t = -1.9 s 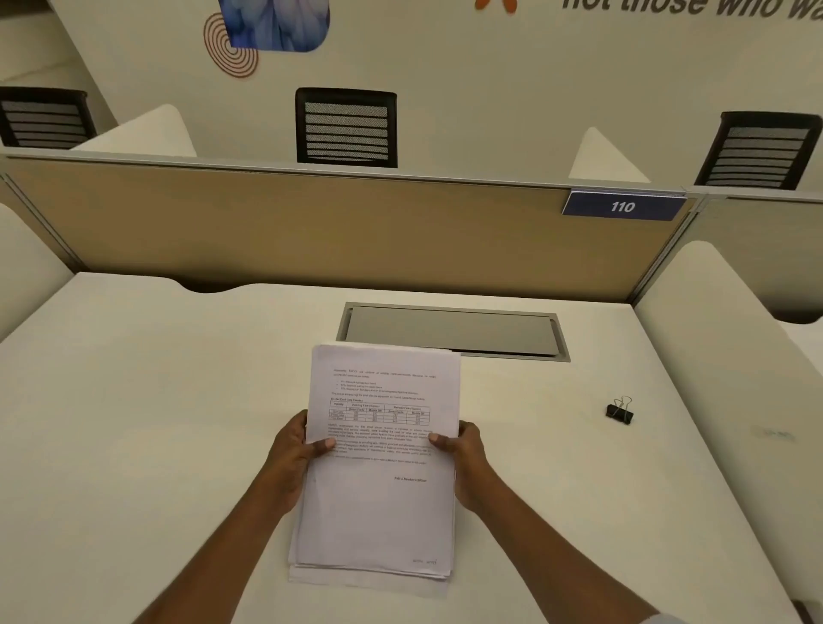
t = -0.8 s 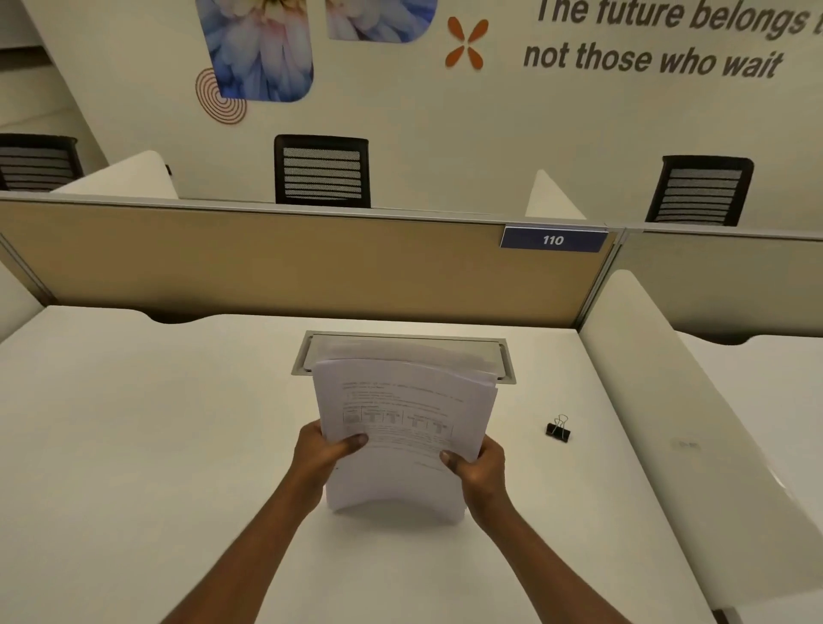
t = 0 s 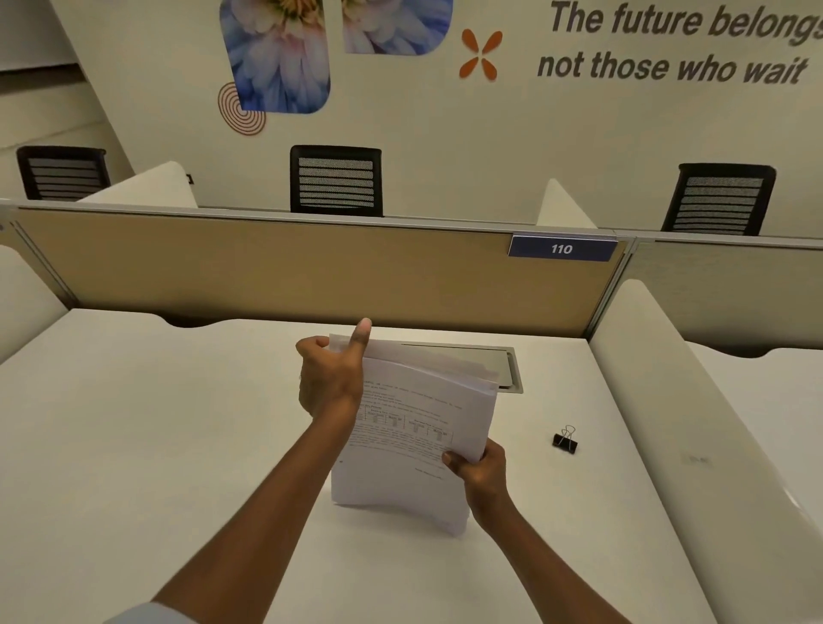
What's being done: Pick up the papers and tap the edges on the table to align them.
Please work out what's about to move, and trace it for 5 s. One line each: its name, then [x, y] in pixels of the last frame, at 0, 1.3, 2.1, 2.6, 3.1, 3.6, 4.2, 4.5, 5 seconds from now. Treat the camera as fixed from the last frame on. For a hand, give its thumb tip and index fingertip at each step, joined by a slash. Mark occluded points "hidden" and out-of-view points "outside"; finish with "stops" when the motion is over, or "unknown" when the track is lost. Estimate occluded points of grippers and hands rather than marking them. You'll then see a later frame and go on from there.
stack of printed white papers: [409, 435] [403, 442] [402, 444] [401, 449] [400, 449] [402, 445] [408, 443] [405, 444] [414, 440]
left hand: [359, 319]/[326, 343] [380, 412]/[375, 390] [375, 431]/[368, 410] [378, 436]/[368, 407] [375, 439]/[369, 412] [379, 434]/[372, 409] [380, 431]/[374, 415] [383, 427]/[374, 417] [365, 418]/[375, 391]
right hand: [441, 456]/[442, 435] [439, 465]/[439, 441] [463, 395]/[461, 386] [467, 366]/[465, 365] [474, 367]/[470, 367] [438, 450]/[440, 433] [441, 461]/[446, 445] [448, 456]/[446, 448] [459, 413]/[456, 406]

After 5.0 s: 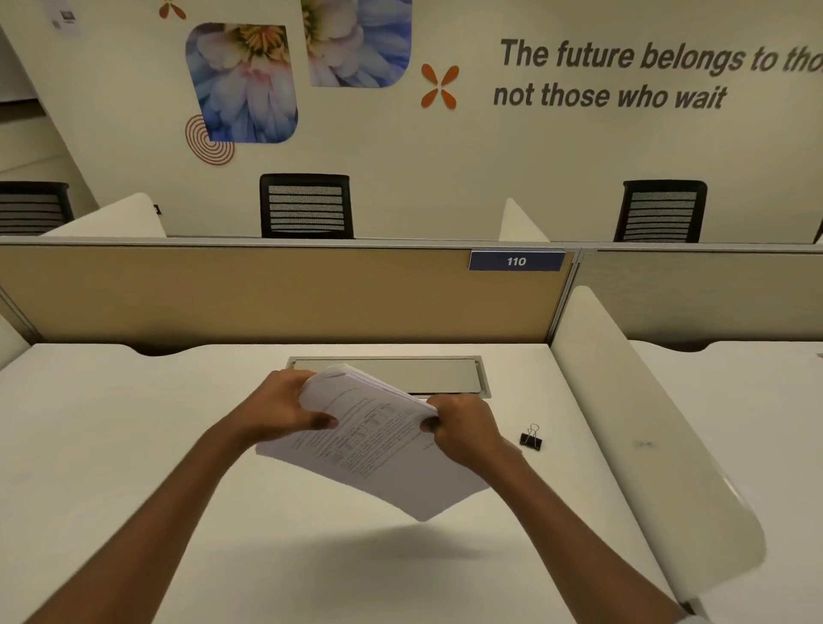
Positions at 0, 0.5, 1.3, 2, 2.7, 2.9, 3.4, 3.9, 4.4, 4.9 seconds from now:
stack of printed white papers: [383, 441] [399, 447] [390, 439] [396, 424] [393, 434] [393, 431] [395, 433] [408, 438] [415, 456] [418, 449]
left hand: [335, 422]/[343, 398] [350, 420]/[348, 413] [333, 426]/[330, 422] [350, 433]/[345, 429] [348, 448]/[341, 439] [347, 446]/[340, 435] [350, 445]/[344, 441] [331, 368]/[342, 387] [344, 391]/[343, 395] [359, 431]/[348, 415]
right hand: [425, 414]/[422, 409] [429, 415]/[429, 407] [450, 451]/[453, 428] [453, 455]/[456, 450] [452, 465]/[461, 473] [452, 466]/[460, 475] [456, 467]/[465, 472] [468, 472]/[477, 481] [469, 489]/[472, 495] [469, 478]/[475, 484]

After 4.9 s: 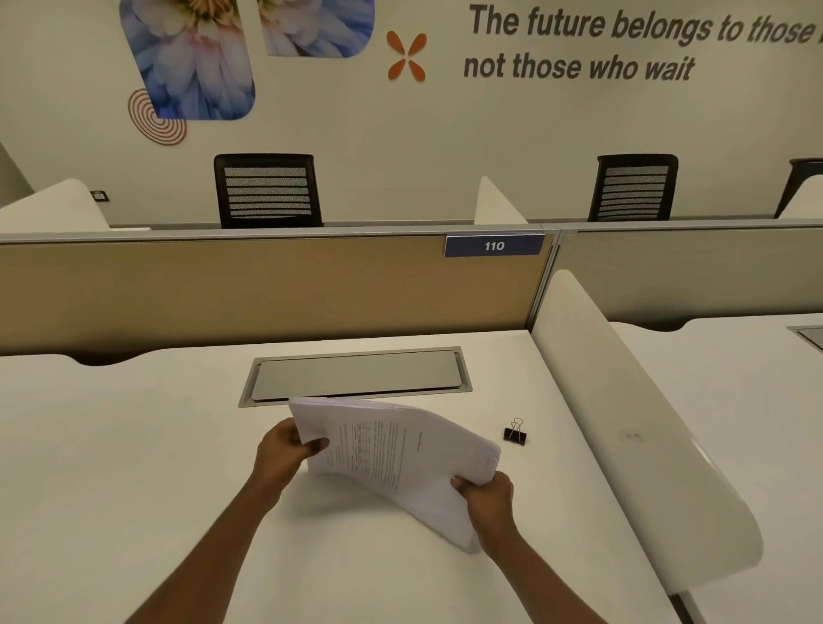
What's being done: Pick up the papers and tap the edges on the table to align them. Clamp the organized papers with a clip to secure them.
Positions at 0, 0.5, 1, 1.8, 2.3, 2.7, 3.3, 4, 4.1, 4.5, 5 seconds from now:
stack of printed white papers: [396, 458] [387, 444] [398, 405] [404, 381] [404, 401] [397, 417] [392, 429] [397, 463] [397, 467] [384, 451] [384, 454]
black binder clip: [514, 435] [514, 435] [514, 435] [514, 435] [514, 435] [510, 433] [473, 288] hidden hidden hidden hidden
left hand: [330, 444]/[318, 425] [305, 414]/[314, 422] [338, 403]/[338, 381] [370, 376]/[360, 352] [374, 392]/[364, 369] [364, 406]/[357, 385] [358, 421]/[353, 398] [365, 445]/[361, 425] [367, 449]/[363, 429] [366, 424]/[362, 422] [353, 416]/[355, 408]
right hand: [452, 486]/[459, 491] [446, 478]/[449, 457] [438, 468]/[453, 436] [440, 460]/[452, 437] [517, 422]/[521, 411] [516, 425]/[519, 433] [487, 289]/[480, 276] [346, 384]/[346, 373] [348, 391]/[348, 381] [351, 398]/[353, 384] [350, 399]/[343, 385]

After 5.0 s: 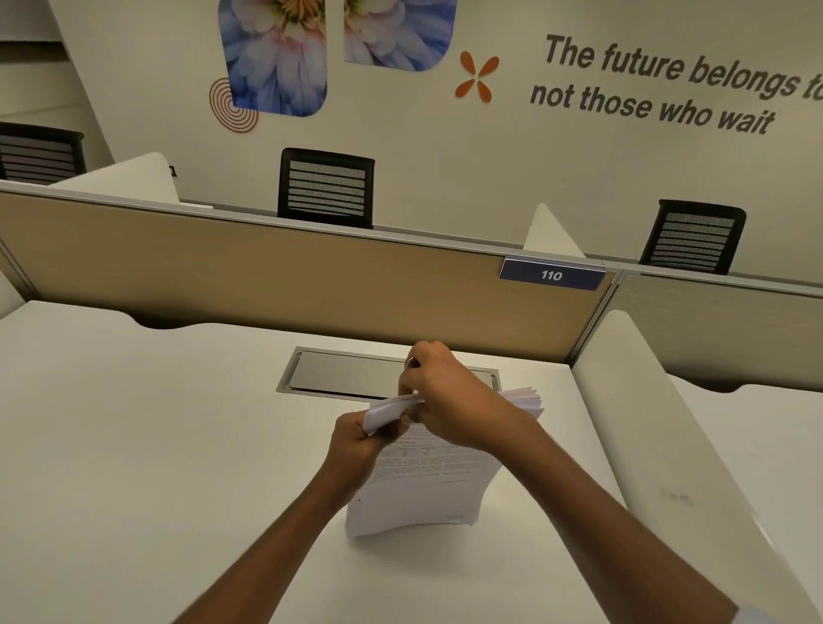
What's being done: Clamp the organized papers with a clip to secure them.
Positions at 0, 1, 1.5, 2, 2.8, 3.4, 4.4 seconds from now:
black binder clip: hidden [398, 389] [394, 392] [393, 403] [393, 409] [390, 422] [392, 415]
left hand: [401, 422]/[406, 415] [395, 422]/[397, 408] [395, 421]/[400, 414] [395, 425]/[399, 415] [399, 429]/[402, 433] [402, 428]/[400, 446] [396, 423]/[404, 424]
right hand: [404, 406]/[399, 390] [400, 389]/[392, 353] [404, 393]/[398, 367] [404, 398]/[400, 378] [404, 401]/[397, 380] [406, 421]/[400, 404] [397, 416]/[391, 386]

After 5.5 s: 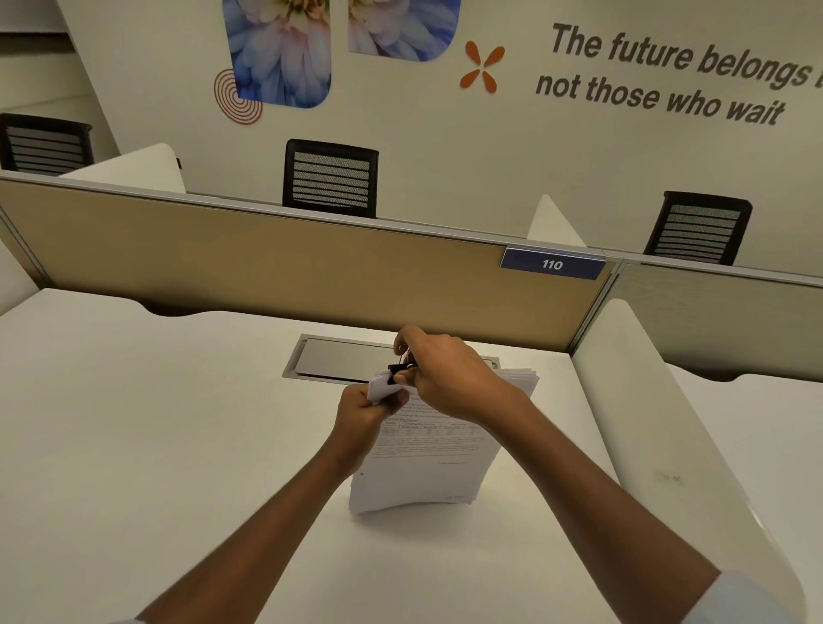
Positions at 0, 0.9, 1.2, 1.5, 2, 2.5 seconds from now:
stack of printed white papers: [431, 440] [449, 442] [465, 447] [488, 451] [524, 476] [553, 496]
black binder clip: [400, 369] [399, 349] [403, 346] [433, 343] [481, 371] [503, 403]
left hand: [402, 390]/[411, 391] [408, 377]/[415, 371] [422, 391]/[420, 379] [460, 433]/[444, 411] [491, 441]/[474, 426] [496, 461]/[497, 458]
right hand: [394, 373]/[399, 348] [489, 439]/[489, 417] [506, 437]/[506, 421] [527, 445]/[528, 427] [557, 455]/[559, 445] [576, 472]/[585, 473]

